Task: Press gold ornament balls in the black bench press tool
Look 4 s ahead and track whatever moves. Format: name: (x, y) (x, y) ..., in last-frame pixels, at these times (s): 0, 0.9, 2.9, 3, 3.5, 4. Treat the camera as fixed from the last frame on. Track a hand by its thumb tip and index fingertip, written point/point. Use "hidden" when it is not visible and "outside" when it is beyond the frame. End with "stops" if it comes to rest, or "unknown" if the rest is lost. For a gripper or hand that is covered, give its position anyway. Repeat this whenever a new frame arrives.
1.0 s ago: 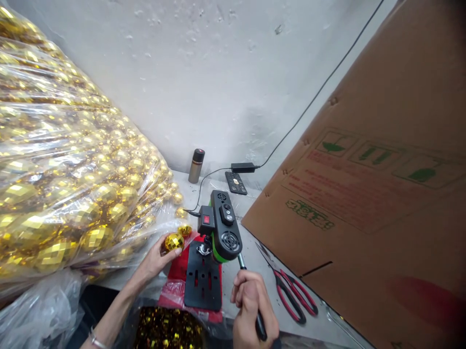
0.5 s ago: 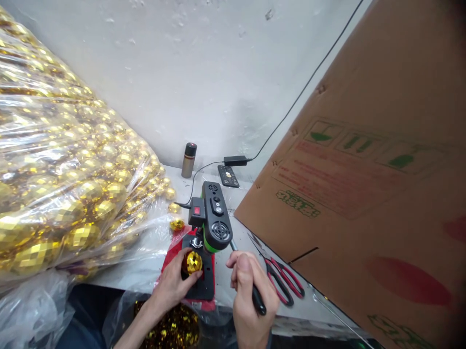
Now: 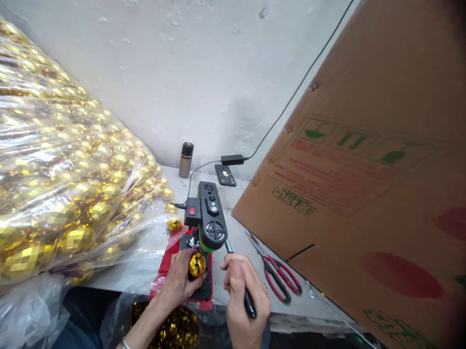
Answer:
gold faceted ornament ball: (197, 265) (196, 263) (175, 270) (175, 270) (175, 270) hidden
gold faceted ornament ball: (174, 226) (174, 226) (171, 222) (173, 224) (168, 244) (181, 253)
black bench press lever handle: (240, 279) (231, 284) hidden (235, 277) (235, 282) (240, 279)
left hand: (199, 273)/(197, 253) (197, 275)/(198, 255) (173, 225)/(174, 228) (176, 227)/(175, 229) (176, 245)/(170, 234) (185, 252)/(182, 245)
right hand: (234, 264)/(222, 276) (228, 280)/(217, 294) unknown

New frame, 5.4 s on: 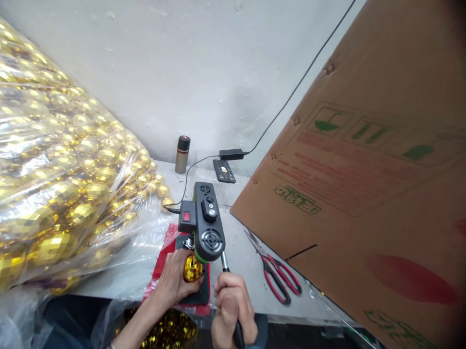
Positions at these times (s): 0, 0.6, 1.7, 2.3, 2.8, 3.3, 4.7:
gold faceted ornament ball: (192, 269) (194, 269) (199, 265) (197, 273) (178, 263) (178, 263) hidden
gold faceted ornament ball: (167, 204) (167, 204) (167, 204) (167, 204) (166, 222) (165, 245) (193, 268)
left hand: (198, 277)/(195, 262) (197, 278)/(195, 261) (198, 278)/(196, 259) (197, 295)/(193, 260) unknown

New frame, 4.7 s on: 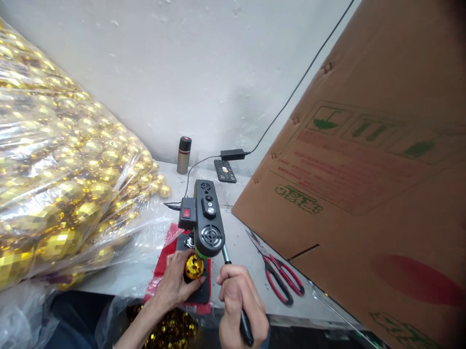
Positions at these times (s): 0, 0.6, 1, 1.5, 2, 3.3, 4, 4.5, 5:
gold faceted ornament ball: hidden hidden hidden hidden hidden hidden hidden (157, 236) (183, 259)
left hand: (197, 277)/(196, 258) (199, 277)/(196, 261) (198, 277)/(195, 261) (199, 277)/(195, 260) (199, 277)/(196, 256) (138, 222)/(145, 215) unknown
right hand: (230, 280)/(217, 302) (230, 290)/(212, 302) (229, 292)/(211, 303) (227, 294)/(212, 305) (225, 294)/(211, 302) unknown

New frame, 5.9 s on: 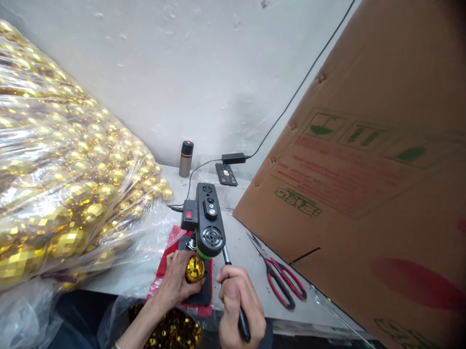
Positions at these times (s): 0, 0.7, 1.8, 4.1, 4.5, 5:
gold faceted ornament ball: hidden hidden hidden (156, 252) (159, 272) (179, 260)
left hand: (198, 279)/(196, 262) (197, 279)/(197, 262) (199, 278)/(198, 260) (163, 253)/(160, 239) (163, 280)/(165, 258) (180, 256)/(179, 250)
right hand: (230, 280)/(217, 300) (230, 290)/(213, 302) (228, 292)/(212, 300) (231, 275)/(215, 295) (229, 278)/(218, 300) (232, 269)/(221, 288)

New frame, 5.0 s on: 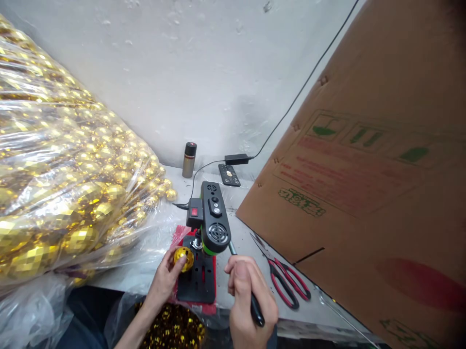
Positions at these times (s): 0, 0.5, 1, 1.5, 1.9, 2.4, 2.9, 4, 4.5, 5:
gold faceted ornament ball: (183, 259) (195, 265) (199, 268) (199, 267) (199, 268) (200, 268) (200, 268) (189, 300) hidden hidden
black bench press lever handle: (245, 283) (243, 285) (243, 286) (240, 289) (236, 290) (235, 290) (234, 289) hidden hidden hidden
left hand: (184, 255)/(183, 249) (197, 272)/(192, 255) (201, 276)/(201, 259) (202, 276)/(201, 260) (201, 276)/(201, 259) (201, 275)/(200, 260) (201, 276)/(200, 259) (183, 300)/(185, 268) (144, 208)/(144, 204) (163, 226)/(157, 224)
right hand: (238, 266)/(227, 284) (236, 271)/(225, 286) (236, 272)/(226, 287) (234, 280)/(221, 296) (233, 288)/(218, 298) stops

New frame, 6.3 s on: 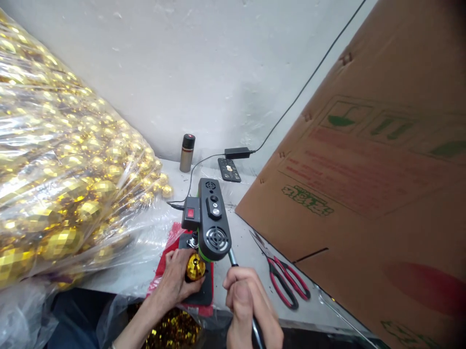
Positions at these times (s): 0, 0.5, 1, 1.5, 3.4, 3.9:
gold faceted ornament ball: (195, 267) (197, 269) (197, 270) (197, 270) (160, 319) hidden
black bench press lever handle: (245, 299) (235, 294) (235, 296) (234, 295) hidden hidden
left hand: (196, 277)/(199, 257) (196, 279)/(198, 260) (198, 280)/(198, 261) (197, 280)/(198, 261) (124, 249)/(136, 237) (134, 234)/(132, 236)
right hand: (242, 277)/(223, 303) (235, 295)/(218, 313) stops

